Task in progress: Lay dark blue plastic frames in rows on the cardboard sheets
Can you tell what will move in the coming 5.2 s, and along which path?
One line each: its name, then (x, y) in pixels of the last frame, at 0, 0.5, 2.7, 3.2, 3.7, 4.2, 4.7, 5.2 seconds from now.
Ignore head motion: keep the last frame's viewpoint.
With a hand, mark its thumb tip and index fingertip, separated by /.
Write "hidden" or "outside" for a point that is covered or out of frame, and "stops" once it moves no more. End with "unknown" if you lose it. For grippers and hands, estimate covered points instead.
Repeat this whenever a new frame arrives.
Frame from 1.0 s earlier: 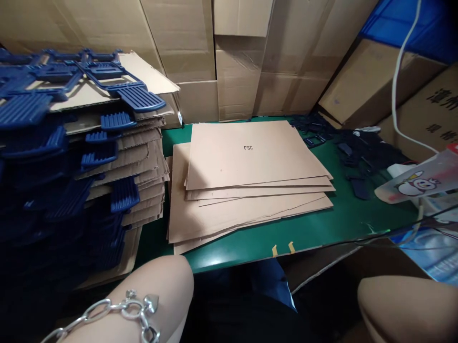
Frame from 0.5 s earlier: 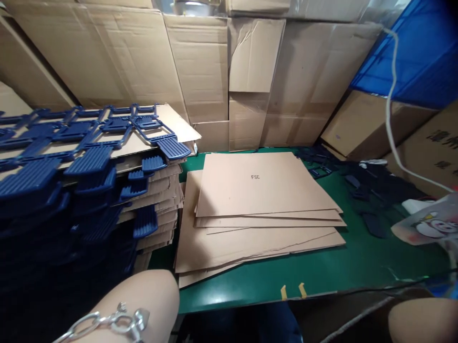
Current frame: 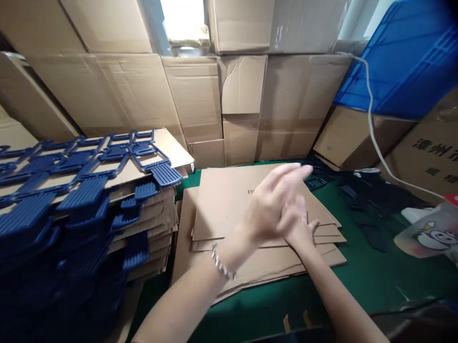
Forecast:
dark blue plastic frame: hidden (248, 167) (242, 200) (244, 199) (246, 198) (248, 197) (240, 198) (236, 204)
dark blue plastic frame: hidden hidden (233, 178) (228, 176) (229, 159) (283, 181) (275, 194) (266, 205)
left hand: (292, 190)/(292, 175) (273, 204)/(269, 196) (264, 205)/(261, 200) unknown
right hand: (279, 216)/(284, 203) (308, 214)/(310, 206) (228, 176)/(233, 177) (226, 181)/(229, 175) (231, 160)/(234, 162) (280, 178)/(281, 176) (282, 193)/(277, 190) (266, 202)/(263, 205)

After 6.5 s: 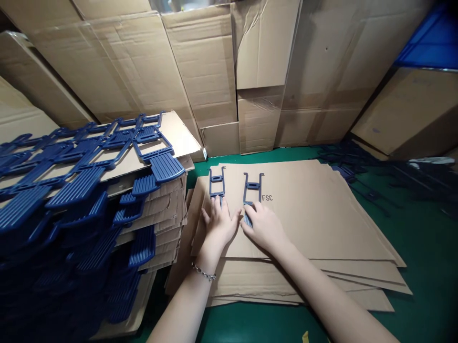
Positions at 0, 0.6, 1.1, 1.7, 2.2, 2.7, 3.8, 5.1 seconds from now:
dark blue plastic frame: (252, 195) (243, 196) (239, 192) (236, 188) (234, 185) (234, 185) (231, 188) (231, 188)
dark blue plastic frame: hidden hidden hidden hidden (340, 171) hidden (289, 214) (291, 207)
bunch of dark blue plastic frames: hidden hidden hidden hidden hidden (337, 153) (339, 157) (327, 157)
left hand: (237, 209)/(224, 198) (230, 211)/(226, 199) (233, 210)/(221, 198) (228, 211)/(221, 200) (240, 215)/(243, 198) (248, 218)/(247, 205) (279, 241)/(285, 225) (272, 237)/(282, 224)
right hand: (244, 220)/(246, 211) (241, 224)/(240, 211) (241, 221)/(241, 210) (239, 222)/(235, 207) (255, 206)/(249, 187) unknown

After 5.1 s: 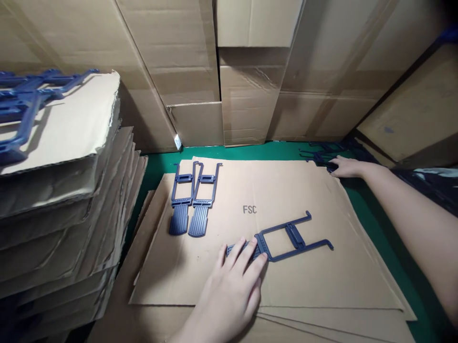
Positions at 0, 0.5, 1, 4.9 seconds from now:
dark blue plastic frame: (281, 241) (279, 244) (277, 245) (253, 245)
bunch of dark blue plastic frames: (326, 160) (321, 160) (328, 161) (320, 217)
right hand: (328, 174)/(328, 163) (332, 171)/(327, 167) (331, 173)/(329, 166) (336, 205)/(337, 201)

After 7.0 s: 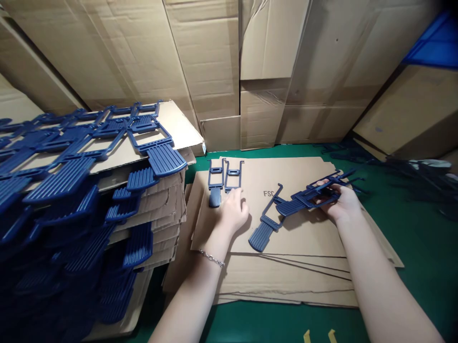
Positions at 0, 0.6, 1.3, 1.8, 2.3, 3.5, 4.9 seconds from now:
dark blue plastic frame: (268, 220) (275, 214) (276, 211) (276, 195) (265, 198) (254, 182) (253, 183)
bunch of dark blue plastic frames: (316, 194) (325, 193) (324, 194) (324, 194) (322, 194) (322, 194) (330, 197)
left hand: (241, 203)/(242, 192) (273, 221)/(271, 227) (278, 252)/(274, 251) (267, 220)/(271, 207) (267, 223)/(268, 221) (265, 208)/(256, 194) (285, 219)/(285, 203)
right hand: (328, 186)/(329, 181) (339, 186)/(340, 181) (336, 185)/(339, 181) (336, 186)/(338, 182) (335, 187)/(337, 182) (335, 186)/(336, 182) (348, 186)/(350, 178)

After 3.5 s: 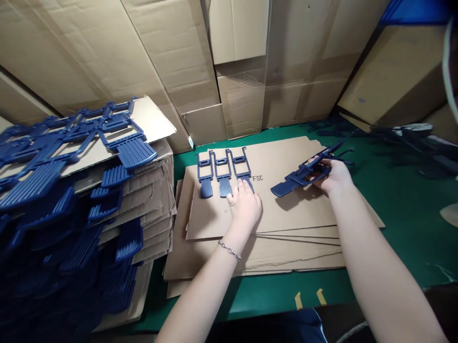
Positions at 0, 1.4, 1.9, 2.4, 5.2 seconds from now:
dark blue plastic frame: hidden (280, 173) (277, 174) (264, 165) (257, 167)
bunch of dark blue plastic frames: (308, 172) (315, 174) (324, 175) (324, 171) (322, 204)
left hand: (254, 193)/(245, 181) (271, 200)/(271, 185) (279, 209)/(280, 195) (283, 193)/(272, 177) (298, 189)/(305, 181)
right hand: (319, 162)/(320, 158) (330, 160)/(332, 153) (342, 156)/(332, 148) (346, 159)/(343, 152) (311, 161)/(307, 163)

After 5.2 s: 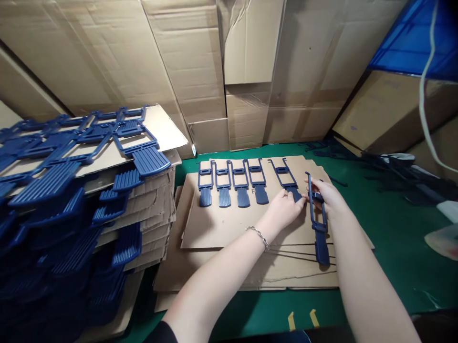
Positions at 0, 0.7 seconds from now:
dark blue plastic frame: (286, 179) (277, 176)
left hand: (295, 205)/(302, 198) (285, 199)/(291, 193)

